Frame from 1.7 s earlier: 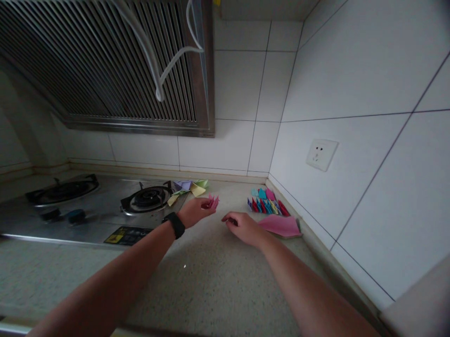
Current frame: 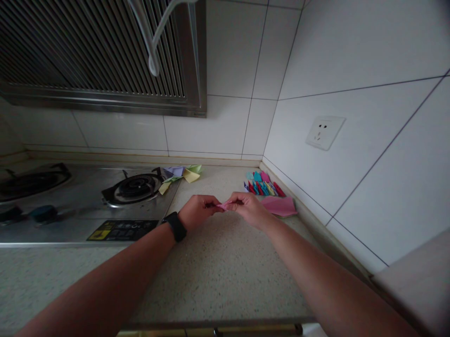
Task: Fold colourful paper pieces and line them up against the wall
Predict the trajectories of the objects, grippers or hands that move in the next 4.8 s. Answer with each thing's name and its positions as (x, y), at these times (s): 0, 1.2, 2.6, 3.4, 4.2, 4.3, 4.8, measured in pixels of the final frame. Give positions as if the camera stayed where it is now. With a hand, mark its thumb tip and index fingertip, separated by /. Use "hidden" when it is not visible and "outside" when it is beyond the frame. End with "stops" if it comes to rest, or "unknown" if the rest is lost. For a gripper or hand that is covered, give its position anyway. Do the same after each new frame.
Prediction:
left hand: (223, 209)/(223, 211) (224, 210)/(222, 209) (222, 205)/(220, 206) (221, 204)/(218, 205) (220, 209)/(224, 207) (220, 209)/(224, 207) (214, 205)/(218, 204)

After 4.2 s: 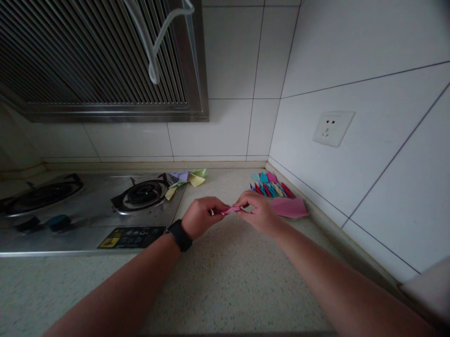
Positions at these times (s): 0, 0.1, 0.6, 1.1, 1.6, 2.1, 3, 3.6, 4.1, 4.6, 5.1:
small pink origami piece: (231, 210) (232, 209) (231, 209) (228, 205) (231, 201) (227, 204) (229, 203) (224, 204) (227, 211) (227, 210) (228, 200)
left hand: (226, 214)/(230, 211) (226, 214)/(231, 211) (220, 210)/(224, 208) (218, 208)/(221, 207) (217, 209)/(219, 199) (224, 212)/(225, 200) (229, 208)/(227, 207) (223, 201)/(223, 200) (227, 206)/(223, 209) (224, 204)/(224, 208) (227, 203)/(228, 207)

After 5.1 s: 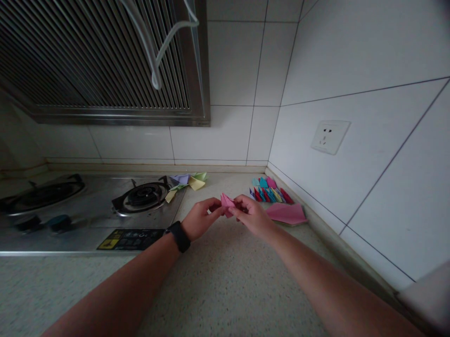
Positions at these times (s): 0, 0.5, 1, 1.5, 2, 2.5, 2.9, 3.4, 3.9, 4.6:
small pink origami piece: (227, 204) (215, 196) (224, 201) (239, 195) (232, 196) (228, 197) (238, 169) (256, 179) stops
left hand: (226, 207)/(227, 211) (216, 198)/(218, 198) (222, 205)/(223, 206) (222, 206)/(223, 209) (223, 205)/(225, 206) (225, 201)/(223, 203) (236, 173)/(233, 174) (256, 179)/(253, 181) (255, 183)/(252, 185) (247, 173)/(246, 176)
right hand: (230, 209)/(230, 208) (237, 203)/(235, 202) (232, 208)/(232, 210) (242, 197)/(239, 203) (240, 197)/(240, 206) (234, 205)/(233, 202) (239, 207)/(235, 201) (243, 202)/(241, 197) stops

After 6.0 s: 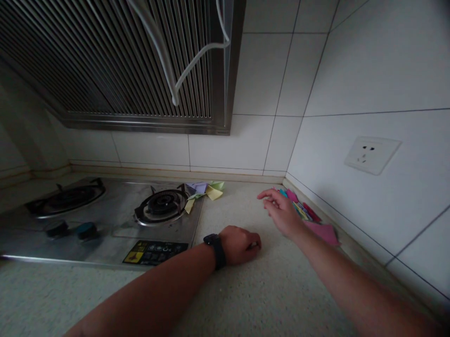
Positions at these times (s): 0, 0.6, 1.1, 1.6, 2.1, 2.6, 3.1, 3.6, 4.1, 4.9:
light green paper plane: (216, 185) (216, 185) (221, 181) (255, 204) (252, 216) (249, 215) (248, 217) (251, 220) (249, 224) (250, 224)
left hand: (257, 249)/(260, 247) (258, 250)/(259, 248) (259, 252)/(258, 249) (259, 249)/(256, 249) (258, 228)/(258, 235) (255, 222)/(256, 237) (247, 226)/(252, 231) (243, 232)/(246, 239) (245, 233)/(248, 238) (252, 235)/(257, 228)
right hand: (263, 201)/(257, 197) (229, 190)/(221, 185) (233, 189)/(226, 181) (286, 211)/(279, 206) (280, 214)/(275, 213) (279, 218)/(279, 221) (270, 221)/(273, 205) (258, 232)/(267, 204) (257, 236)/(256, 233) (257, 238)/(255, 225)

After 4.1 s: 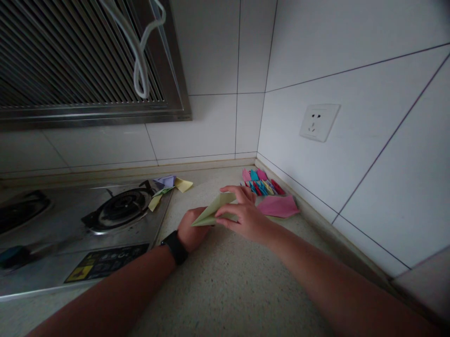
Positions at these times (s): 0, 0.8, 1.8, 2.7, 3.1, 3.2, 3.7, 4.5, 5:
light green paper plane: (214, 210) (215, 210) (213, 206) (225, 204) (226, 212) (227, 213) (224, 212) (223, 225) (216, 215)
left hand: (211, 219)/(215, 224) (216, 220)/(221, 212) (213, 212)/(215, 220) (215, 207)/(214, 214) (217, 209)/(217, 219) (216, 208)/(215, 218) (208, 202)/(209, 210) (219, 211)/(224, 218) (210, 202)/(214, 211)
right hand: (219, 221)/(217, 218) (219, 222)/(217, 209) (223, 217)/(218, 202) (229, 196)/(226, 201) (229, 197)/(229, 205) (231, 195)/(231, 203) (235, 195)/(234, 199) (223, 211)/(222, 201) (232, 216)/(213, 207)

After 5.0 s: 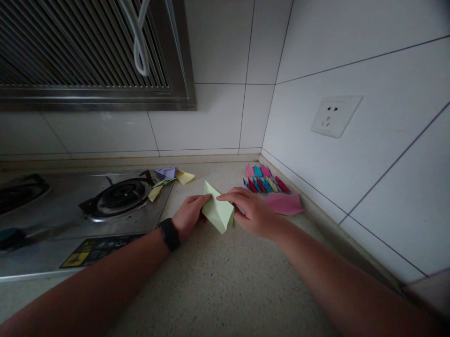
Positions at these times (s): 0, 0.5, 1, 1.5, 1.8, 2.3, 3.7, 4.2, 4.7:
light green paper plane: (219, 209) (214, 205) (225, 190) (238, 181) (249, 186) (251, 193) (280, 199) (283, 205) (287, 207)
left hand: (213, 195)/(216, 205) (208, 193)/(210, 202) (200, 186)/(216, 204) (210, 193)/(214, 197) (217, 206)/(211, 185) (219, 209)/(221, 205) (264, 206)/(263, 207) (267, 213)/(267, 214) (272, 218)/(279, 216)
right hand: (236, 210)/(216, 200) (232, 214)/(215, 203) (243, 188)/(239, 184) (255, 176)/(251, 174) (258, 183)/(255, 177) (255, 192)/(252, 183) (349, 159)/(346, 156) (346, 160)/(343, 157) (338, 162)/(333, 159)

